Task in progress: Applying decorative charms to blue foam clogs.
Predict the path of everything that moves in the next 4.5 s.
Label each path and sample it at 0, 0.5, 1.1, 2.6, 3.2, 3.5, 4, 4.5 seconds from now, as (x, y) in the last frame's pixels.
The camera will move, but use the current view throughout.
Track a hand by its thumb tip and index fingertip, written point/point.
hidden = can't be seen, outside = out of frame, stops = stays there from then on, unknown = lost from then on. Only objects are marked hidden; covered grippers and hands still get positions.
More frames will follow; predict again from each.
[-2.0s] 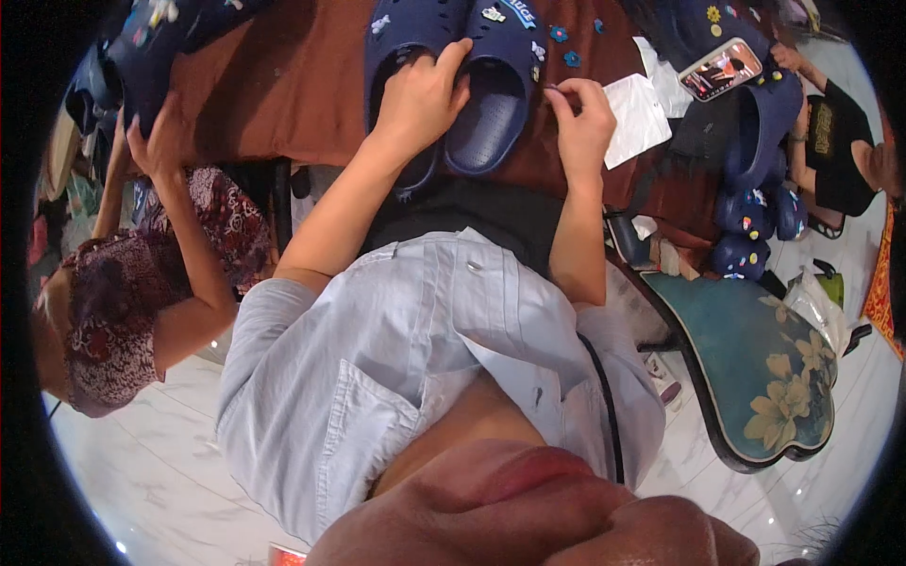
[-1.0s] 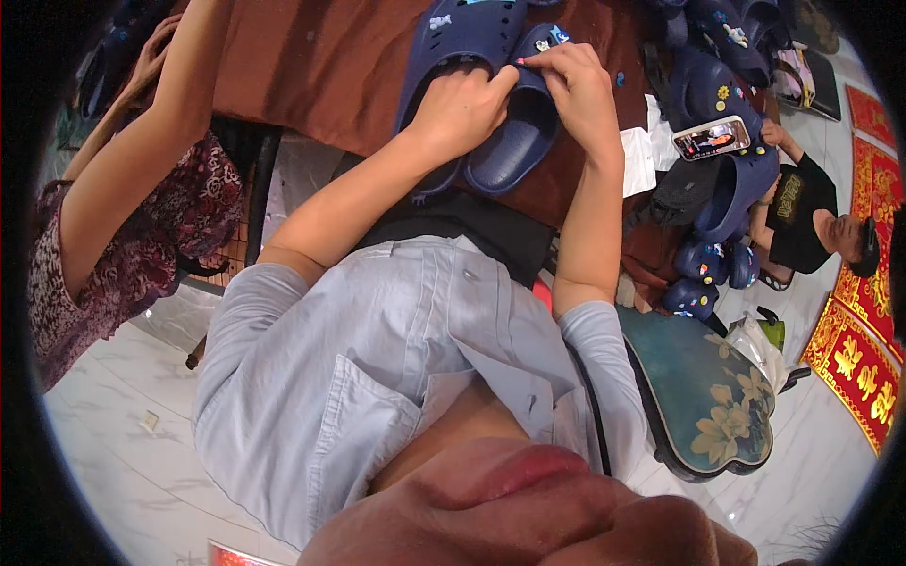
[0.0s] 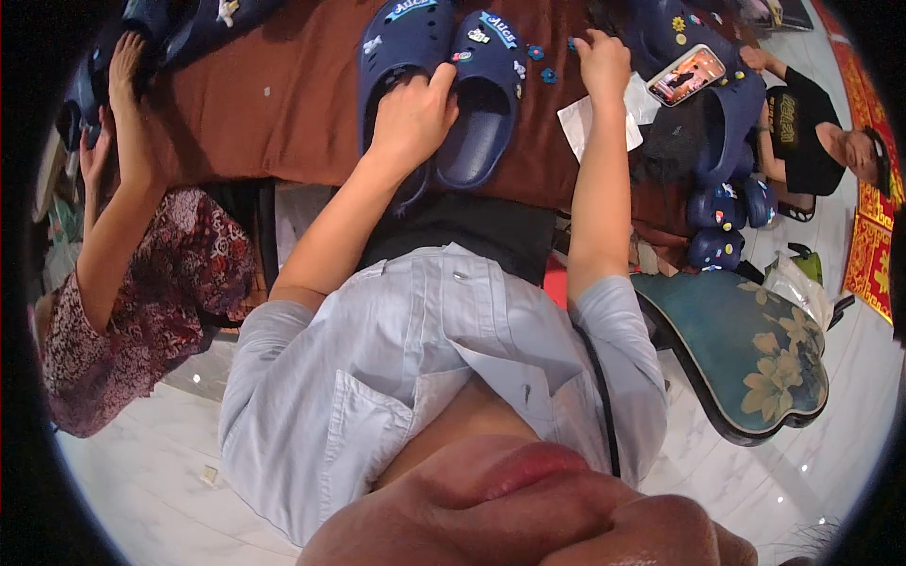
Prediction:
small heart lettering charm: (572, 44) (546, 34) (443, 10) (411, 18) stops
blue flower charm: (548, 75) (548, 75) (548, 75) (548, 75) (536, 52) (450, 32) (423, 40) (422, 42)
right hand: (579, 41)/(589, 34) (546, 37)/(554, 33) (456, 16)/(454, 5) (556, 66)/(561, 52) (538, 64)/(549, 59) (460, 37)/(463, 28) (445, 45)/(442, 32) (451, 62)/(429, 43)

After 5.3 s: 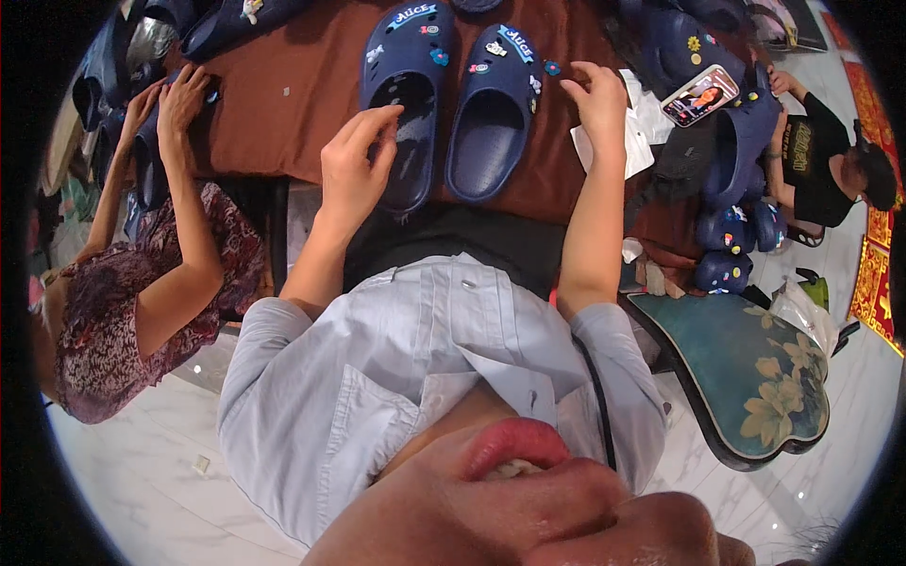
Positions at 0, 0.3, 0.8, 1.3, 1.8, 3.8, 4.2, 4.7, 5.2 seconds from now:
navy clog with Alice banner and grey charm: (406, 96) (406, 96) (406, 96) (406, 96) (410, 107) outside hidden outside hidden
navy clog with Alice banner and white charms: (494, 113) (494, 113) (494, 113) (494, 113) (494, 113) outside hidden hidden hidden
blue flower charm: (552, 68) (565, 70) (445, 136) (339, 75) (371, 70) hidden hidden hidden hidden
left hand: (398, 130)/(404, 107) (402, 133)/(408, 114) (448, 141)/(449, 116) (338, 77)/(339, 75) (390, 73)/(385, 70) unknown
right hand: (565, 83)/(574, 68) (557, 76)/(565, 65) (456, 152)/(454, 133) (417, 149)/(417, 116) (436, 144)/(437, 124) (538, 65)/(542, 59) (522, 71)/(524, 66) (513, 74)/(515, 69) (512, 75)/(515, 68)

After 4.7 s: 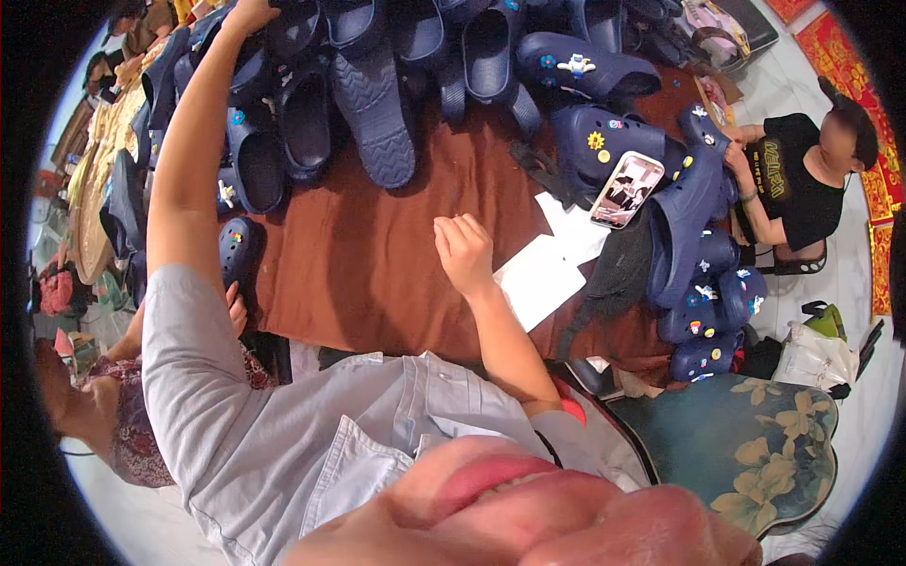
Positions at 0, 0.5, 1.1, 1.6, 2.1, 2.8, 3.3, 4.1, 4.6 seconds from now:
navy clog with Alice banner and blue charms: hidden hidden hidden (362, 232) (384, 270) (414, 248) (416, 263) (375, 257) (367, 268)
navy clog with heart and red charms: hidden hidden hidden hidden hidden outside (497, 190) (442, 228) (442, 222)
left hand: (242, 22)/(238, 1) (459, 5)/outside outside (378, 326)/(363, 319) (382, 289)/(374, 268) (372, 258)/(368, 218) (395, 268)/(386, 226) (351, 260)/(334, 224) (352, 270)/(336, 236)
right hand: (430, 233)/(430, 229) (430, 234)/(430, 227) (422, 233)/(422, 228) (446, 210)/(445, 200) (436, 75)/(451, 51) outside (540, 242)/(547, 229) (436, 188)/(485, 164) (473, 181)/(478, 177)

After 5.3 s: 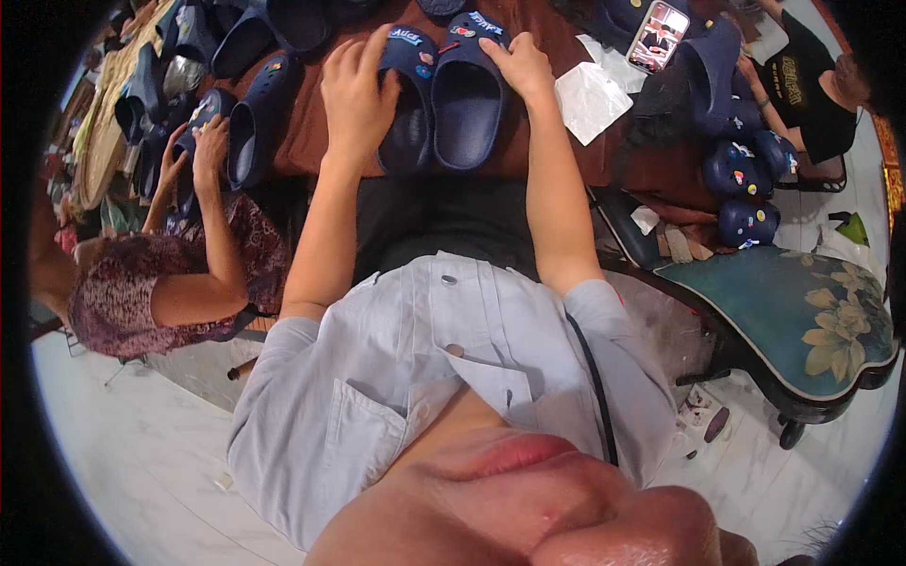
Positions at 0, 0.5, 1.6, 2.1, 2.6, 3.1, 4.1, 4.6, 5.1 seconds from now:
small lilac charm: outside outside (502, 62) (516, 74) (558, 79) stops
left hand: (392, 72)/(389, 28) (445, 77)/(473, 47) (449, 81)/(473, 51) (448, 81)/(473, 49) (447, 83)/(471, 51) (444, 80)/(468, 50) (445, 79)/(469, 50) (445, 81)/(468, 54) (452, 83)/(472, 57)
right hand: (482, 44)/(517, 48) (532, 55)/(531, 59) (502, 67)/(513, 70) (524, 75)/(520, 77) (567, 78)/(568, 85) (528, 49)/(534, 35) (470, 38)/(476, 22) (466, 40)/(475, 25) (461, 40)/(481, 38)

